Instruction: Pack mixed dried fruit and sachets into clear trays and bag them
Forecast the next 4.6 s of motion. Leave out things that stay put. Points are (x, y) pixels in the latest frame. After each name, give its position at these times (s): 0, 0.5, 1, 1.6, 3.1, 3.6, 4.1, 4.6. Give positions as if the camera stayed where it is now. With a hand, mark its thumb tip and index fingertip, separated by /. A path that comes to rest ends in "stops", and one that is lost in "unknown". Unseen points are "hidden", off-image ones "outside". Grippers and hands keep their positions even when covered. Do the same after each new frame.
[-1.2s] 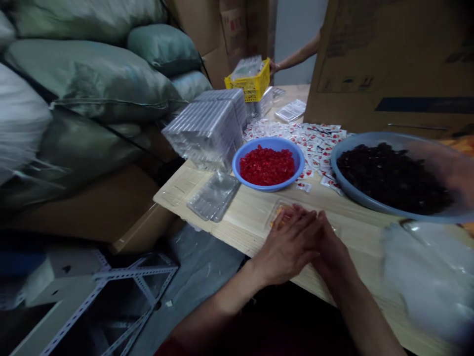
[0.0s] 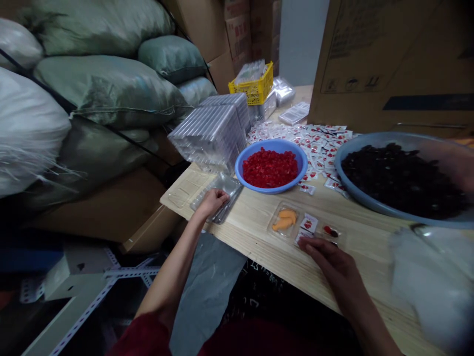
clear compartment tray: (306, 229) (306, 229) (306, 229) (306, 229) (304, 221) (306, 232) (309, 280) (322, 295)
clear plastic tray lid: hidden hidden hidden (218, 197) (304, 220) (307, 231) (309, 280) (323, 296)
left hand: (231, 197)/(227, 201) (224, 210)/(220, 212) (229, 202)/(225, 207) (225, 202)/(226, 204) (277, 205)/(279, 199) (278, 215)/(280, 211) (282, 270)/(278, 257) (292, 282)/(291, 263)
right hand: (306, 247)/(301, 241) (304, 253)/(300, 245) (303, 252)/(299, 245) (306, 259)/(302, 251) unknown

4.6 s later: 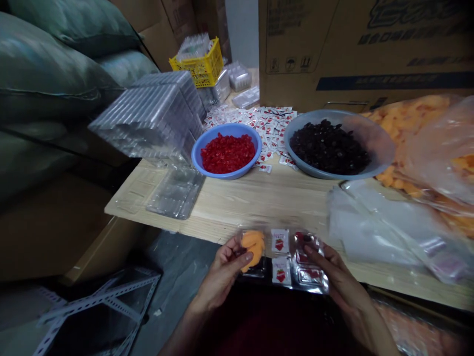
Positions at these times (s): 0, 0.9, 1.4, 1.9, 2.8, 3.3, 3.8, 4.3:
clear compartment tray: (281, 257) (261, 230) (267, 224) (304, 220) (324, 234) (347, 225) (370, 230) (381, 241)
clear plastic tray lid: (281, 257) (260, 230) (266, 225) (303, 220) (322, 234) (345, 225) (367, 230) (378, 240)
clear plastic bag: hidden (359, 221) (359, 216) (357, 218) (350, 222) (360, 219) (374, 224) (377, 235)
left hand: (254, 255)/(253, 238) (252, 241)/(248, 226) (258, 234)/(253, 220) (298, 227)/(291, 214) (322, 244)/(309, 227) (355, 237)/(340, 221) (354, 238)/(352, 228) (337, 237)/(317, 223)
right hand: (306, 246)/(298, 237) (342, 218)/(344, 219) (343, 227)/(355, 235) (351, 231)/(354, 235) (352, 233)/(349, 236) (362, 234)/(360, 239) (370, 239)/(371, 245) (355, 262)/(359, 272)

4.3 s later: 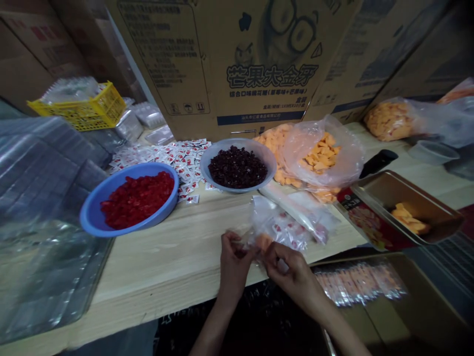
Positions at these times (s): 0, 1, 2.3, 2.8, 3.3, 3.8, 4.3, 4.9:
clear compartment tray: (280, 235) (452, 273) hidden hidden hidden hidden hidden hidden
clear plastic tray lid: (280, 235) (452, 273) hidden hidden hidden hidden hidden hidden
clear plastic bag: (278, 231) (462, 277) hidden hidden hidden hidden hidden hidden
clear compartment tray: hidden hidden outside outside (8, 355) (194, 263) (203, 242) (203, 242)
left hand: (257, 246)/(242, 240) (236, 235)/(233, 226) (40, 294)/(46, 284) outside outside (179, 256)/(180, 240) (143, 219)/(147, 209) (146, 218)/(141, 218)
right hand: (271, 263)/(274, 272) outside unknown

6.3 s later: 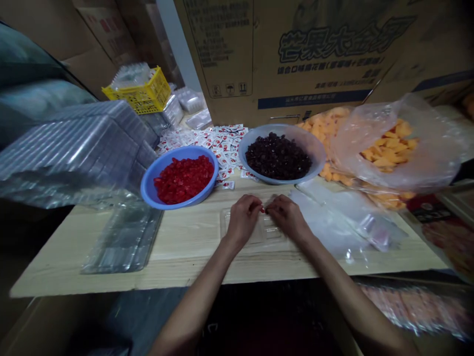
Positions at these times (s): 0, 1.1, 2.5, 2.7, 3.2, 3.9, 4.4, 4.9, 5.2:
red dried fruit piece: (263, 210) (261, 222) stops
dark dried fruit piece: (267, 210) (266, 222) stops
dark dried fruit piece: hidden (300, 171) (272, 234) stops
red dried fruit piece: hidden hidden hidden hidden hidden hidden (259, 236) (271, 250) (273, 247)
white and red sachet: (228, 185) (228, 185) (228, 185) (228, 185) (228, 185) (228, 185) (228, 185) (228, 185) (233, 197)
left hand: (261, 207)/(264, 207) (190, 182)/(190, 183) (197, 188)/(194, 189) (196, 189)/(192, 187) (197, 189)/(194, 188) (195, 191)/(196, 187) (248, 235)/(254, 230) (246, 209)/(251, 204) (228, 189)/(232, 187)
right hand: (271, 209)/(267, 210) (300, 175)/(294, 173) (305, 176)/(299, 177) (305, 164)/(299, 163) (299, 168)/(295, 167) (295, 237)/(291, 234) (291, 249)/(286, 245) (283, 258)/(273, 248) (284, 257)/(273, 249)

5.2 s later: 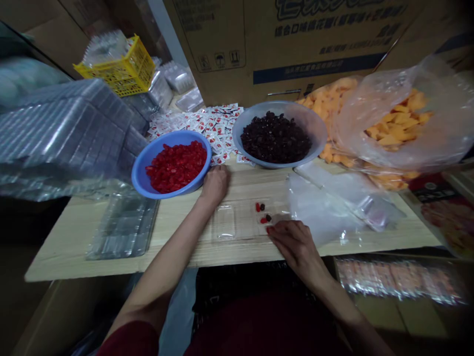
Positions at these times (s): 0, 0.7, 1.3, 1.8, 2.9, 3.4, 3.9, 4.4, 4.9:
white and red sachet: (229, 183) (241, 212) stops
white and red sachet: hidden hidden hidden (232, 175) (243, 235) stops
orange mango piece: hidden hidden hidden hidden hidden hidden hidden (444, 131) (225, 225)
left hand: (223, 175)/(227, 173) (233, 209)/(239, 204) (243, 165)/(246, 161) (230, 181)/(235, 178) (245, 229)/(247, 224) (236, 225)/(231, 213) unknown
right hand: (278, 241)/(267, 233) (249, 223)/(242, 221) (267, 213)/(259, 207) (259, 226)/(250, 221) (306, 240)/(302, 238) outside (409, 109)/(404, 124) (437, 118)/(443, 128) (228, 229)/(229, 224)

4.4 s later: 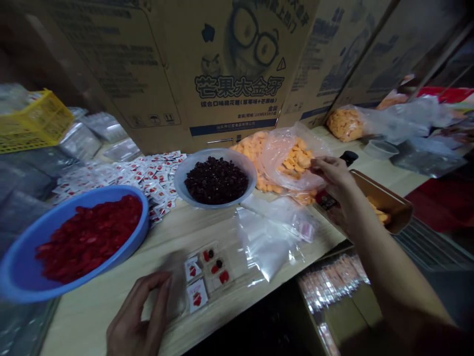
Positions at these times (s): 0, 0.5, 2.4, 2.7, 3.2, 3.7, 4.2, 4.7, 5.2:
orange mango piece: (314, 166) (170, 297) (172, 308) stops
orange mango piece: hidden hidden (358, 189) (200, 257) (164, 292) (159, 295) (154, 300) stops
left hand: (171, 288)/(171, 278) (152, 317)/(155, 297) (171, 304)/(172, 287) (173, 285)/(183, 263) (155, 312)/(161, 302) (151, 335)/(158, 296) outside/(22, 355) outside outside
right hand: (306, 160)/(311, 165) (167, 305)/(171, 297) (365, 185)/(367, 191) (207, 253)/(210, 250) (180, 288)/(172, 284) (171, 300)/(160, 296) (193, 297)/(188, 279) (194, 302)/(188, 287) (199, 307)/(197, 289)

